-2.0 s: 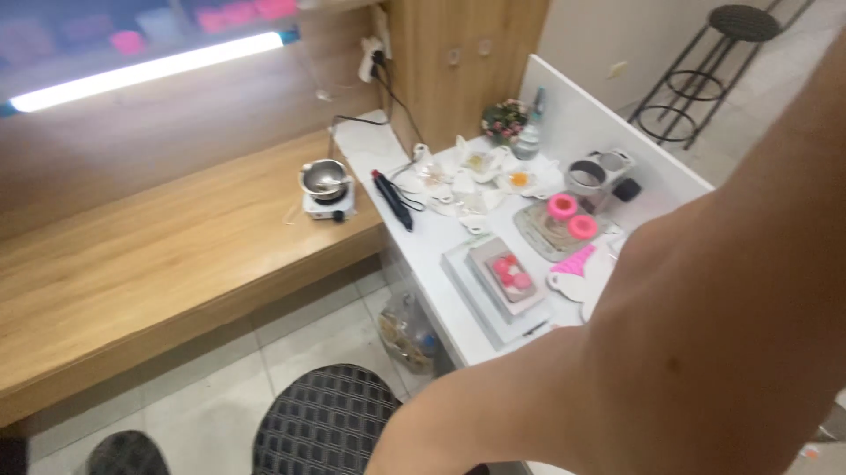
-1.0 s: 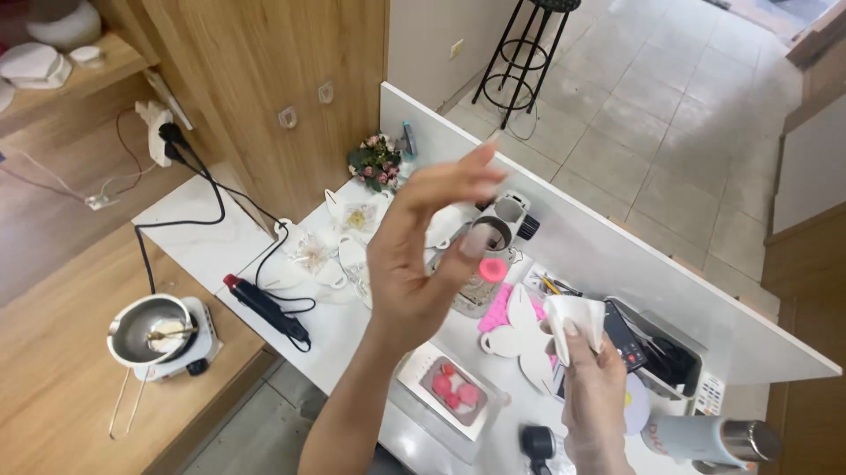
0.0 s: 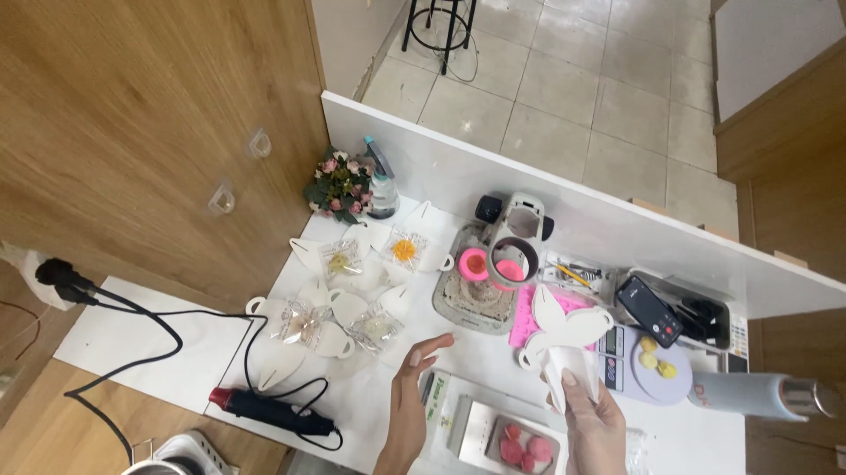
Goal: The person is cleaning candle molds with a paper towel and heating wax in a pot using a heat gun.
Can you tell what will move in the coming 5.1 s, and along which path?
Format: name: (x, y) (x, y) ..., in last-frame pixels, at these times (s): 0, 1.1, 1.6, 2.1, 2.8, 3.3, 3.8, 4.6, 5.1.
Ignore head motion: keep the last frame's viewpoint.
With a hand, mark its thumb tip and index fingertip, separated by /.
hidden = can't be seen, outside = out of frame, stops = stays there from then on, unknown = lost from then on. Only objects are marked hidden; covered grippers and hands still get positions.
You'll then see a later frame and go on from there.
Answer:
white paper towel: (568, 369) (478, 457) (483, 453) (489, 450) (586, 461) (631, 435) (599, 421) (596, 422) (586, 426)
left hand: (411, 353)/(449, 341) outside unknown
right hand: (568, 380)/(562, 366) (491, 460)/(486, 434) (487, 461)/(487, 436) (496, 459)/(496, 433) (596, 468)/(590, 446) (633, 442)/(628, 424) (606, 426)/(600, 408) (602, 430)/(592, 410) (593, 430)/(580, 414)

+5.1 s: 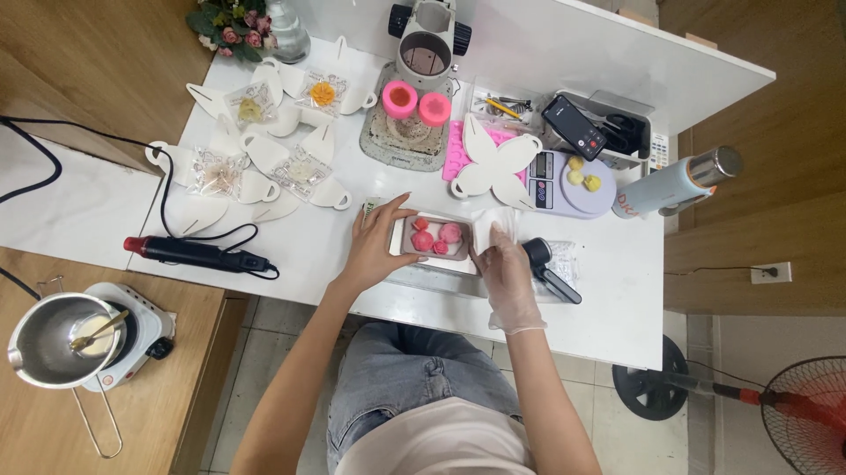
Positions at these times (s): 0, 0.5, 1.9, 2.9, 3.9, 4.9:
white paper towel: (492, 227) (485, 221) (439, 231) (271, 263) (316, 204) (318, 222)
small tray of pink wax flowers: (435, 237) (432, 229) (399, 223) stops
left hand: (423, 263)/(407, 195) (425, 265)/(401, 198) (443, 249)/(415, 209) (244, 260)/(242, 270) (317, 256)/(233, 243) (331, 255)/(254, 242)
right hand: (497, 228)/(488, 219) (491, 223)/(482, 215) (455, 229)/(453, 217) (297, 251)/(302, 240) (337, 205)/(345, 176) (353, 219)/(360, 188)

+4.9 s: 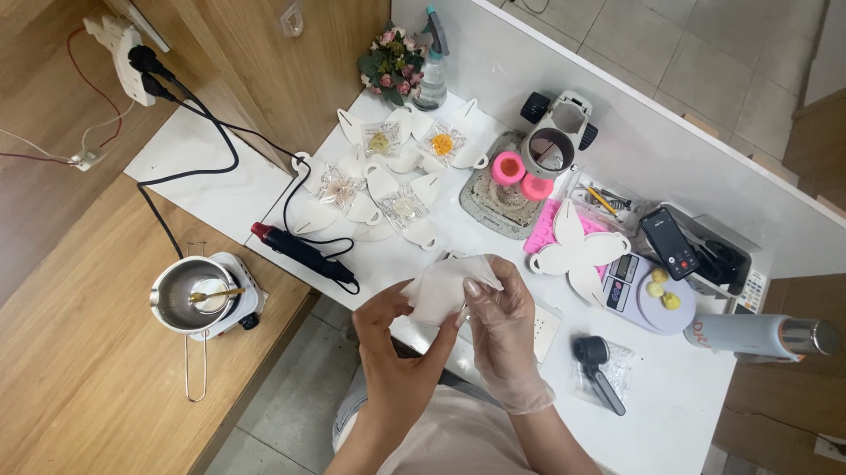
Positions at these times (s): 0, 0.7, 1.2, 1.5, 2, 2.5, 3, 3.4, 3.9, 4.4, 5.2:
white paper towel: (447, 286) (441, 308) (432, 300) (430, 293) (430, 287) (424, 282) (426, 283) (439, 271) (480, 235) (462, 244) (447, 247)
left hand: (454, 319)/(402, 296) (444, 322)/(428, 304) (443, 316)/(423, 296) (440, 309)/(419, 288) (436, 298)/(416, 279) (429, 292)/(394, 266) (451, 288)/(447, 284) (434, 280)/(449, 299) (405, 289)/(399, 290) (462, 303)/(425, 267) (442, 290)/(408, 273)
right hand: (473, 289)/(482, 262) (453, 312)/(468, 260) (447, 318)/(453, 291) (440, 292)/(438, 276) (446, 272)/(452, 265) (447, 268)/(447, 259) (449, 268)/(453, 258) (458, 258)/(462, 250) (482, 223)/(480, 228) (473, 226)/(478, 230) (465, 231)/(474, 235)

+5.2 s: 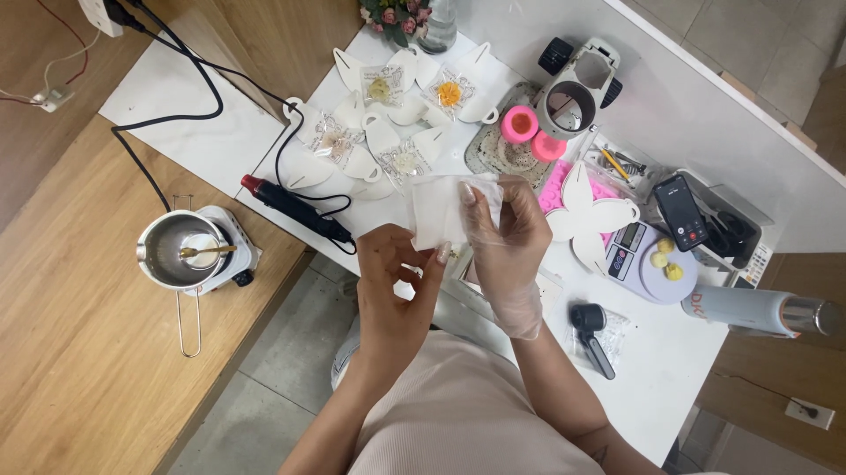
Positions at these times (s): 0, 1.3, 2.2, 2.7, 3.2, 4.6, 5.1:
white paper towel: (449, 210) (455, 216) (407, 215) (403, 215) (389, 218) (423, 231) (400, 228)
left hand: (442, 256)/(406, 236) (405, 251)/(392, 216) (400, 221)/(411, 232) (395, 225)/(407, 228) (382, 228)/(399, 239) (414, 246)/(362, 191) (387, 233)/(393, 197)
right hand: (469, 194)/(479, 198) (469, 197)/(476, 190) (429, 225)/(431, 209) (432, 218)/(432, 246) (483, 193)/(461, 222) (439, 211)/(441, 213) (421, 212)/(417, 217)

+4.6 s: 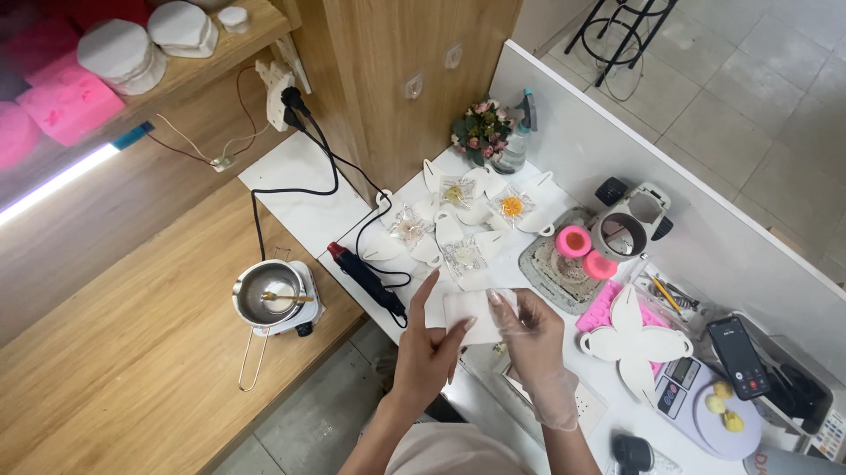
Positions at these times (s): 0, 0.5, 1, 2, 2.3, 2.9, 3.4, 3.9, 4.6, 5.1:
white paper towel: (477, 315) (458, 309) (450, 316) (434, 311) (442, 309) (428, 322) (423, 335) (457, 372) (468, 383) (474, 380)
left hand: (469, 326)/(433, 272) (447, 310)/(456, 282) (436, 312)/(445, 291) (421, 305)/(424, 329) (431, 303)/(435, 324) (419, 314)/(424, 335) (414, 328)/(418, 346) (449, 369)/(455, 370) (462, 384)/(463, 376) (468, 381)/(470, 374)
right hand: (494, 301)/(495, 303) (478, 299)/(473, 302) (467, 306)/(467, 310) (524, 342)/(537, 309) (550, 388)/(586, 334) (547, 410)/(574, 353) (556, 409)/(570, 359) (574, 409)/(563, 359) (596, 399)/(583, 363) (592, 400)/(576, 368)

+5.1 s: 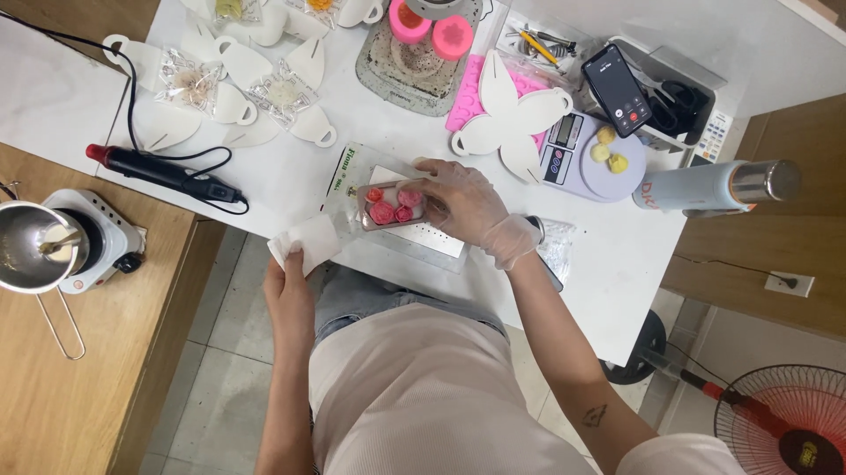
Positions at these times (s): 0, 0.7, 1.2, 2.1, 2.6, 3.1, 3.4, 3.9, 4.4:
white paper towel: (305, 243) (312, 237) (306, 231) (303, 341) (312, 371) (322, 406) (329, 430) (293, 251) (285, 237)
small pale pink wax flower: hidden hidden (490, 198) (495, 187) (499, 187) (502, 191) (499, 199) (485, 156) (416, 145)
left hand: (294, 249)/(304, 238) (300, 243)/(309, 231) (298, 234)/(308, 222) (301, 329)/(314, 342) unknown
right hand: (430, 214)/(404, 188) (430, 217)/(403, 189) (524, 200)/(517, 177) (493, 201)/(496, 188) (491, 207)/(499, 190) (496, 205)/(497, 188) (496, 214)/(495, 197) (486, 169)/(481, 149) (428, 153)/(421, 144)

